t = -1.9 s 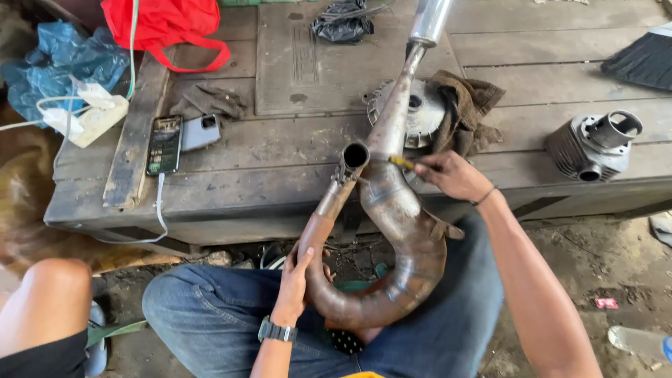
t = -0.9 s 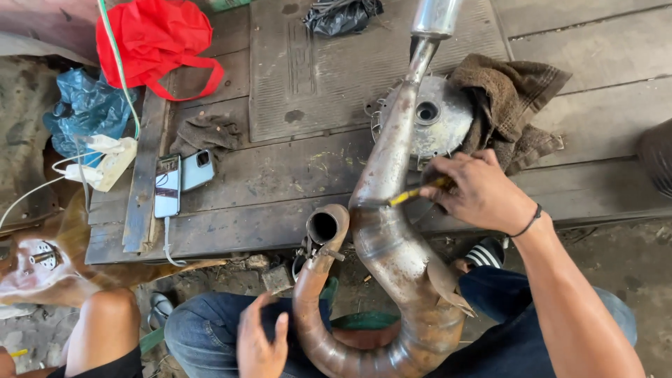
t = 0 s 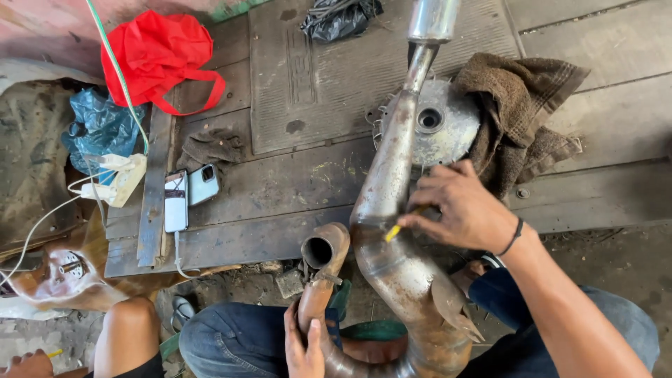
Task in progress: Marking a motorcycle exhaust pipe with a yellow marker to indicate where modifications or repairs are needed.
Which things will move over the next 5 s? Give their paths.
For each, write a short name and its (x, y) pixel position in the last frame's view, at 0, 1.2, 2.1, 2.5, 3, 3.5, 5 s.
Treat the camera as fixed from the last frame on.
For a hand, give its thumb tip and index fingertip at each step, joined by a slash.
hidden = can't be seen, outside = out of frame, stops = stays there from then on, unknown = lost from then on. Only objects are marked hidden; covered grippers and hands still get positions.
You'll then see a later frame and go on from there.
yellow marker: (400, 227) (393, 235) (405, 224) (404, 226) (405, 220) (407, 220) (406, 240)
left hand: (313, 319)/(298, 301) (310, 312)/(297, 306) (310, 314)/(296, 306) (312, 312)/(304, 302) (314, 305)/(298, 305) (311, 311)/(293, 303) (311, 318)/(295, 306)
right hand: (403, 231)/(409, 218) (393, 239)/(400, 229) (406, 231)/(414, 212) (406, 231)/(415, 216) (407, 224)/(411, 219) (410, 224)/(416, 216) (405, 244)/(422, 232)

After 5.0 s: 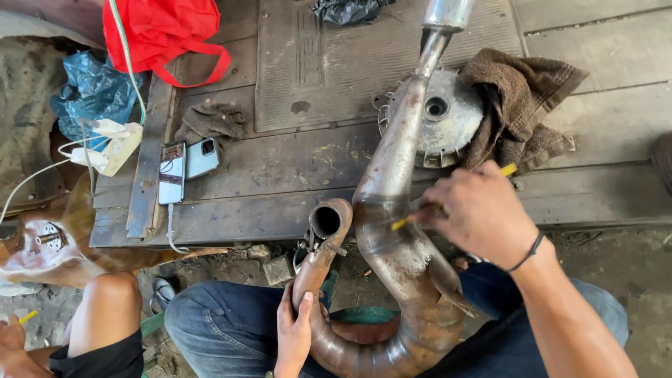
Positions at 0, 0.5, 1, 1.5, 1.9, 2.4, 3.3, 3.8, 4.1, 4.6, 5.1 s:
curved metal exhaust pipe: (381, 225) (383, 227) (381, 228) (383, 228) (382, 226) (386, 225) (381, 228) (382, 229) (382, 227) (387, 222) (393, 237)
yellow marker: (412, 218) (413, 219) (417, 223) (423, 215) (402, 233) (408, 224) (424, 206) (415, 214) (427, 201) (403, 201) (364, 224)
left hand: (306, 295)/(290, 284) (305, 296)/(290, 285) (305, 295)/(289, 285) (306, 296)/(290, 285) (306, 297)/(289, 287) (309, 296)/(292, 286) (307, 296)/(291, 289) (309, 296)/(292, 288) (307, 296)/(291, 288) (311, 294)/(294, 284) (311, 295)/(313, 283)
right hand: (412, 222)/(427, 212) (413, 224)/(431, 213) (408, 228)/(434, 216) (410, 222)/(442, 214) (385, 244)/(407, 227) (388, 235)/(418, 222) (423, 214)/(432, 215) (403, 221)/(411, 220) (432, 210)/(434, 209) (393, 202)/(420, 199) (376, 211)/(365, 207)

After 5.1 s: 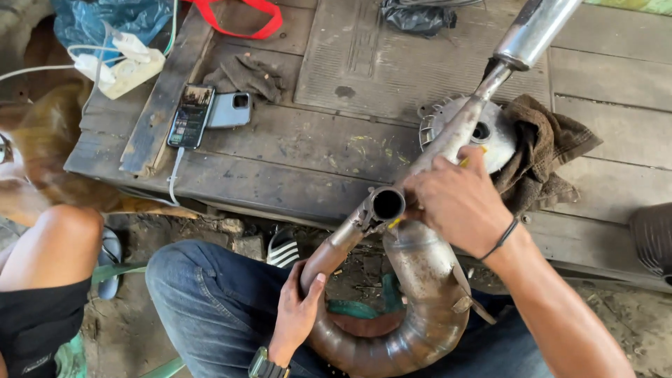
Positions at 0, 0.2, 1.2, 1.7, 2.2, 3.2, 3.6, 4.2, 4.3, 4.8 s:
yellow marker: (404, 215) (400, 219) (397, 227) (403, 226) (395, 233) (418, 200) (408, 214) (400, 246) (412, 219) (412, 239)
right hand: (421, 205)/(409, 199) (420, 208)/(406, 189) (394, 238)/(437, 227) (398, 228)/(433, 214) (396, 238)/(430, 226) (397, 220)/(415, 193) (443, 201)/(435, 198) (406, 258)/(430, 237) (419, 224)/(448, 209) (407, 251)/(429, 236)

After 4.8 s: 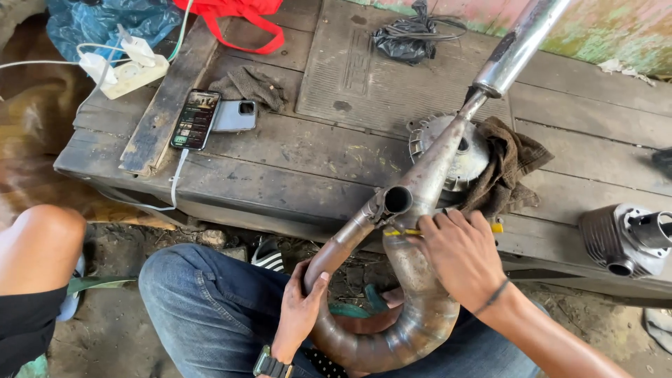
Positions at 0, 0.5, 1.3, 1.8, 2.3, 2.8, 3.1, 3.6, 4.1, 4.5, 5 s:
yellow marker: (414, 232) (408, 243) (436, 248) (453, 262) (417, 240) (428, 236) (414, 239) (433, 234) (445, 200) (434, 204) (451, 196)
left hand: (325, 273)/(318, 262) (334, 252)/(331, 237) (328, 257)/(331, 245) (328, 256)/(325, 243) (325, 256)/(333, 251) (329, 255)/(336, 248) (332, 256)/(336, 249) (333, 257)/(335, 250) (330, 254)/(335, 249) (331, 256)/(330, 243) (331, 256)/(330, 244)
right hand: (410, 243)/(428, 229) (420, 271)/(417, 253) (463, 282)/(460, 262) (466, 265)/(461, 257) (425, 242)/(427, 236) (431, 238)/(431, 235) (422, 237)/(420, 236) (447, 232)/(440, 228) (450, 197)/(442, 194) (442, 209)/(439, 208) (453, 199)/(451, 193)

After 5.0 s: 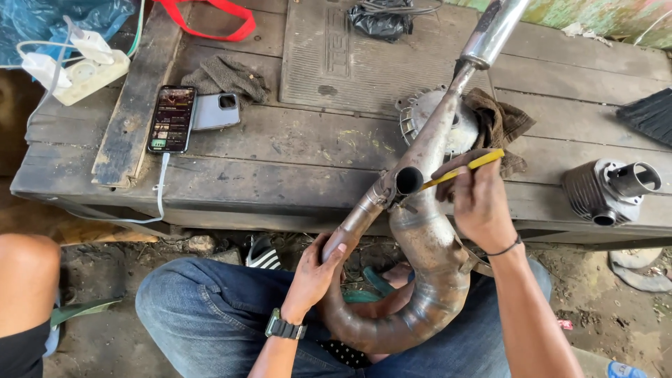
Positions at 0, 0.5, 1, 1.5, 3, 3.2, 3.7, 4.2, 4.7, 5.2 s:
curved metal exhaust pipe: (418, 220) (420, 222) (419, 224) (415, 222) (412, 209) (405, 206) (389, 211) stops
yellow marker: (460, 170) (447, 189) (433, 208) (447, 215) (490, 158) (476, 144) (484, 150) (456, 200) (454, 183) (452, 195)
left hand: (343, 246)/(336, 234) (344, 247)/(340, 238) (343, 248)/(333, 236) (345, 249)/(341, 239) (349, 254)/(330, 237) (352, 255)/(323, 231) (357, 240)/(327, 236) (365, 240)/(329, 226) (362, 246)/(325, 227) (362, 243)/(332, 236)
right hand: (462, 173)/(461, 167) (453, 182)/(448, 182) (437, 206)/(438, 204) (446, 212)/(443, 211) (500, 144)/(497, 148) (486, 125)/(476, 127) (500, 130)/(488, 143) (476, 198)/(459, 181) (469, 162)/(480, 182) (459, 170)/(462, 183)

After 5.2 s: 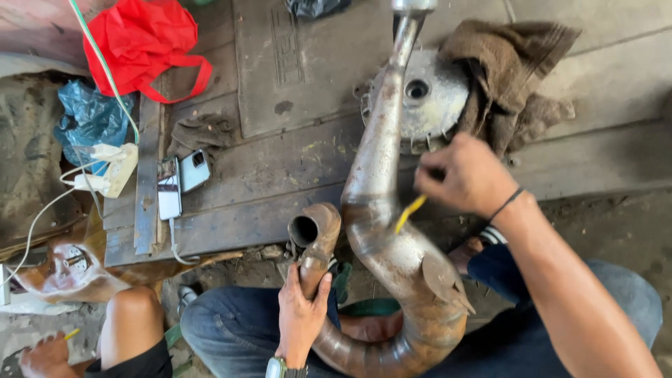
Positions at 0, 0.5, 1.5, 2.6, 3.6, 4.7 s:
yellow marker: (414, 207) (416, 212) (409, 204) (415, 184) (412, 181) (396, 212)
right hand: (416, 173)/(427, 186) (416, 180)/(427, 190) (419, 174)/(430, 190) (434, 156)/(447, 173) (430, 152)/(439, 173) (402, 182)/(422, 202)

